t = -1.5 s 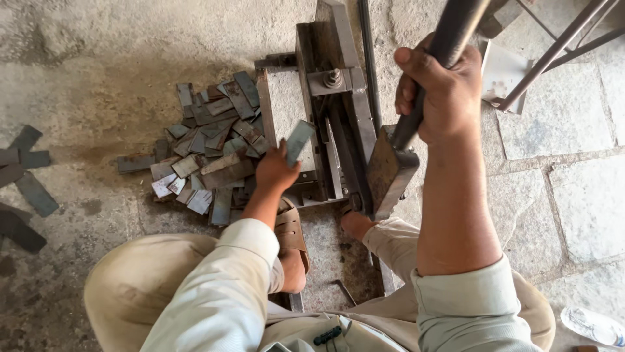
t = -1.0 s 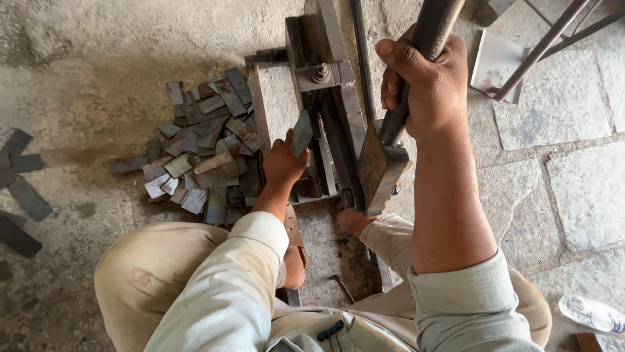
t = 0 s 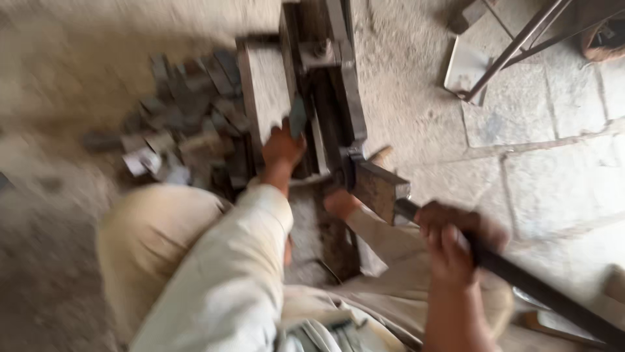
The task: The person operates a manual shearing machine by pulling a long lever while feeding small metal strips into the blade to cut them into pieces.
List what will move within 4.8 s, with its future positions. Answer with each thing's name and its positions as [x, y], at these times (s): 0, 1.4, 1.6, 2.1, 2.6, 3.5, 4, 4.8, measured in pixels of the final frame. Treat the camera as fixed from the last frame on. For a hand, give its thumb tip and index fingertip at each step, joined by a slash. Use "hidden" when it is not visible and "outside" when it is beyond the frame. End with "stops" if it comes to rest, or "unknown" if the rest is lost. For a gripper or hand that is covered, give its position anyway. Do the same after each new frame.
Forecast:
long steel shear lever: [471, 244] [424, 84] [424, 82] [432, 100] [467, 223] [435, 86] [465, 124] [430, 83]
blue-gray metal strip: [297, 118] [296, 124] [296, 123] [294, 124] [293, 138] hidden hidden hidden
left hand: [303, 141]/[284, 119] [303, 142]/[287, 112] [301, 143]/[286, 114] [302, 142]/[289, 114] [300, 151]/[281, 122] [222, 166]/[213, 155] [221, 176]/[215, 161] [296, 156]/[281, 130]
right hand: [450, 234]/[447, 244] [412, 41]/[421, 61] [412, 39]/[422, 59] [420, 79]/[433, 86] [451, 207]/[446, 218] [434, 50]/[440, 55] [483, 95]/[474, 114] [418, 44]/[428, 53]

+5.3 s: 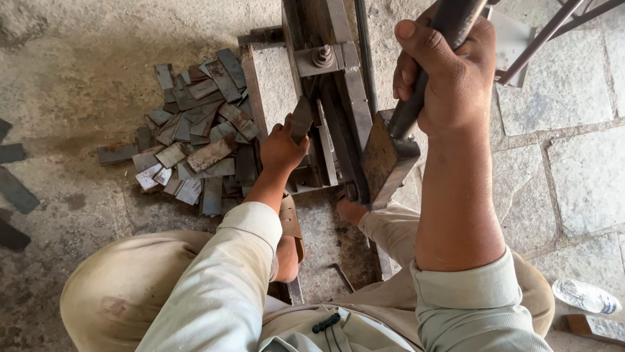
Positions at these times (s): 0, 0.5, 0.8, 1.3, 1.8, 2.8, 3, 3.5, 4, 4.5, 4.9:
long steel shear lever: [424, 80] [422, 85] [469, 146] [467, 203] [440, 115] [418, 74] [416, 73] [469, 202] [466, 139] [430, 57] [469, 101]
blue-gray metal strip: [301, 121] [302, 118] [299, 116] [302, 132] [297, 129] [301, 114] [300, 113] [304, 121] [288, 133] [17, 173] [5, 175]
left hand: [306, 139]/[288, 112] [307, 138]/[289, 110] [307, 135]/[289, 110] [304, 145]/[289, 127] [304, 142]/[292, 123] [306, 131]/[289, 105] [307, 129]/[289, 104] [308, 138]/[295, 116] [291, 153]/[273, 125] [103, 159]/[56, 173] [223, 165]/[217, 151]
right hand: [404, 29]/[419, 53] [406, 29]/[421, 54] [453, 123]/[451, 103] [447, 180]/[448, 194] [414, 88]/[431, 105] [400, 12]/[405, 28] [403, 13]/[405, 27] [471, 186]/[477, 207] [470, 116]/[472, 133] [429, 21]/[426, 31] [485, 68]/[482, 87]

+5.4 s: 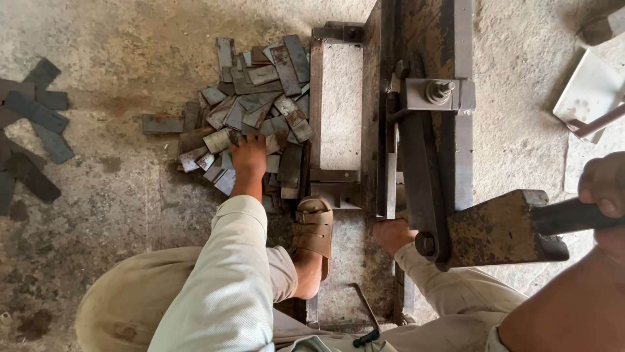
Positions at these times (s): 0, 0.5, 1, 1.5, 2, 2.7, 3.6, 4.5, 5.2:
long steel shear lever: [598, 211] [603, 217] [622, 192] [619, 201] [623, 203] outside outside outside outside
dark gray metal strip: hidden hidden [327, 149] [361, 133] [363, 131] [358, 138] [357, 130] stops
left hand: [259, 154]/[257, 136] [274, 161]/[257, 137] [333, 167]/[317, 140] [366, 152]/[349, 121] [366, 149]/[352, 117] [362, 155]/[343, 130] [347, 127]/[349, 121] [350, 127]/[350, 122] [346, 132]/[350, 127]
right hand: [589, 228]/[621, 223] outside outside outside/[624, 164] outside outside outside outside outside

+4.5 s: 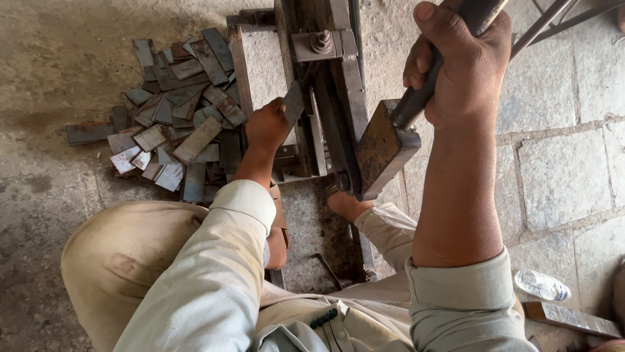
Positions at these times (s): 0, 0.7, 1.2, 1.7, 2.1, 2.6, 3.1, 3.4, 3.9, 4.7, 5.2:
long steel shear lever: [439, 65] [475, 238] [452, 134] [423, 64] [474, 133] [450, 94] [438, 62] [439, 70] [438, 70] [439, 66] [437, 63]
dark gray metal strip: [291, 108] [293, 111] [224, 112] hidden hidden hidden hidden hidden hidden hidden hidden
tan and gray metal strip: [197, 140] [197, 140] [197, 140] [197, 140] [216, 141] [213, 151] [294, 122] [290, 121] [296, 107] stops
left hand: [282, 106]/[283, 103] [280, 112]/[284, 108] [210, 123]/[213, 116] [208, 144]/[206, 148] [214, 162]/[201, 145] [224, 163]/[200, 151] [294, 141]/[278, 115] [292, 136]/[274, 110] [300, 127]/[282, 98] stops
right hand: [428, 10]/[436, 36] [467, 223]/[466, 241] [454, 106]/[460, 122] [421, 35]/[426, 44] [504, 102]/[494, 125] [461, 68]/[462, 87] [433, 6]/[442, 4] [424, 7]/[438, 20] outside/[441, 28] outside/[443, 19] outside/[432, 16]

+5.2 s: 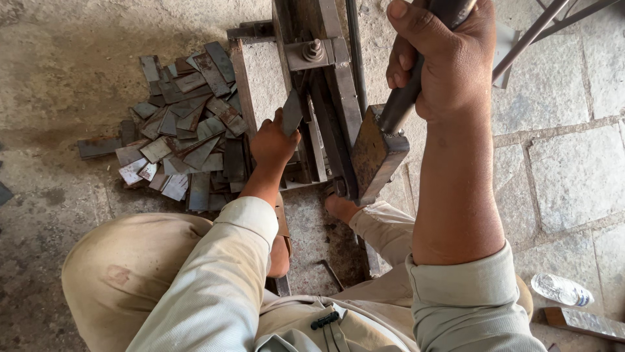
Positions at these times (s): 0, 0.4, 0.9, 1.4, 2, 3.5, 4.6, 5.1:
long steel shear lever: [417, 68] [426, 84] [467, 214] [438, 88] [428, 80] [416, 73] [453, 117] [453, 116]
tan and gray metal strip: [291, 113] [292, 113] [289, 122] [290, 121] [291, 113] outside hidden hidden
left hand: [297, 135]/[279, 107] [296, 134]/[279, 107] [293, 132]/[274, 116] [297, 134]/[284, 119] [296, 131]/[282, 102] [65, 119]/[13, 154] [242, 167]/[238, 163] [215, 170]/[198, 157]
right hand: [398, 7]/[408, 23] [418, 39]/[434, 44] [452, 191]/[456, 208] [413, 51]/[439, 74] [412, 18]/[427, 51] [405, 27]/[420, 43] [474, 108]/[475, 103] unknown

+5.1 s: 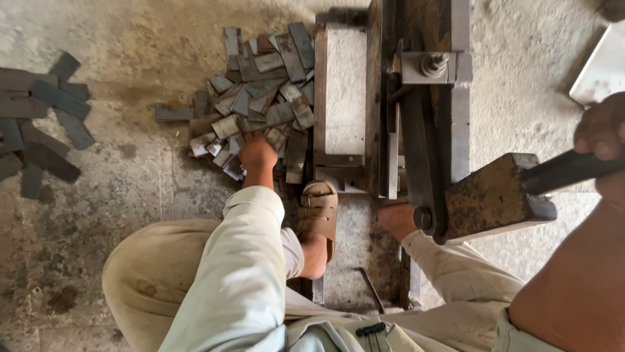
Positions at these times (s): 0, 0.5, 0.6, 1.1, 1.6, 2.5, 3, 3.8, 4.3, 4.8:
long steel shear lever: [600, 174] [602, 173] [611, 162] outside outside outside outside outside outside outside
gray metal strip: hidden [266, 145] [266, 136] [357, 130] [371, 115] [370, 114] [368, 112] [359, 127] [365, 120] [365, 121]
left hand: [272, 152]/[257, 135] [263, 160]/[256, 150] [270, 159]/[253, 143] [357, 149]/[343, 118] [373, 136]/[359, 102] [372, 136]/[358, 103] [372, 131]/[355, 101] [357, 129]/[355, 118] [362, 120]/[360, 108] [358, 122]/[360, 115]

